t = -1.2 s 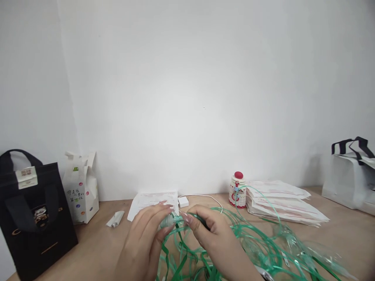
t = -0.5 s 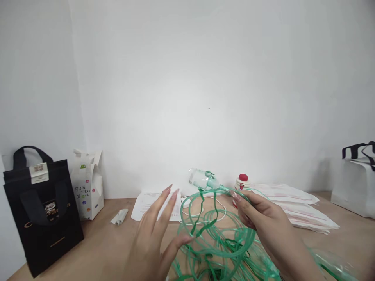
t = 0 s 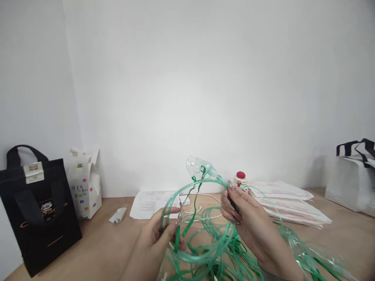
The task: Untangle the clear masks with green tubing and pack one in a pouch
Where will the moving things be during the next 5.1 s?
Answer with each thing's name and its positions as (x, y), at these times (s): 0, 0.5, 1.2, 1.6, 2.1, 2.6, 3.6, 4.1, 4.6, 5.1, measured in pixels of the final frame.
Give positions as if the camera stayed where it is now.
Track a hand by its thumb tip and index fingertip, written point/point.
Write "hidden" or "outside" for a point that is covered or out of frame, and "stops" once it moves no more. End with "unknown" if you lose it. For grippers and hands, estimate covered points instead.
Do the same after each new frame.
clear oxygen mask with green tubing: (203, 172) (238, 158) (226, 164) (210, 168) (197, 178) (177, 223) (173, 210) (165, 216) (157, 236) (161, 230)
right hand: (228, 183)/(231, 200) (249, 178)/(252, 196) (253, 181)/(256, 202) (237, 186)/(240, 204) (231, 193)/(230, 209) (219, 215)/(220, 233) (208, 201)/(208, 218) (203, 205)/(206, 224) (199, 213)/(205, 232) (203, 210)/(208, 229)

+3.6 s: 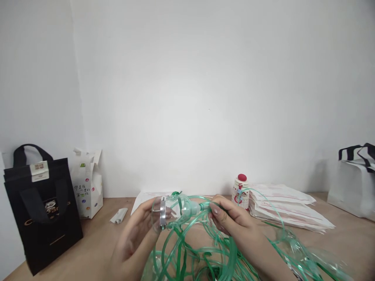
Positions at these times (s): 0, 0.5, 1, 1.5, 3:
clear oxygen mask with green tubing: (176, 211) (168, 216) (161, 235) (164, 230) (173, 210)
left hand: (160, 219)/(162, 199) (176, 230)/(171, 205) (180, 256)/(173, 199) (179, 241)/(173, 214) (179, 231)/(176, 240)
right hand: (210, 203)/(210, 219) (206, 206)/(209, 225) (202, 213)/(207, 232) (206, 211)/(211, 230) (208, 203)/(192, 195)

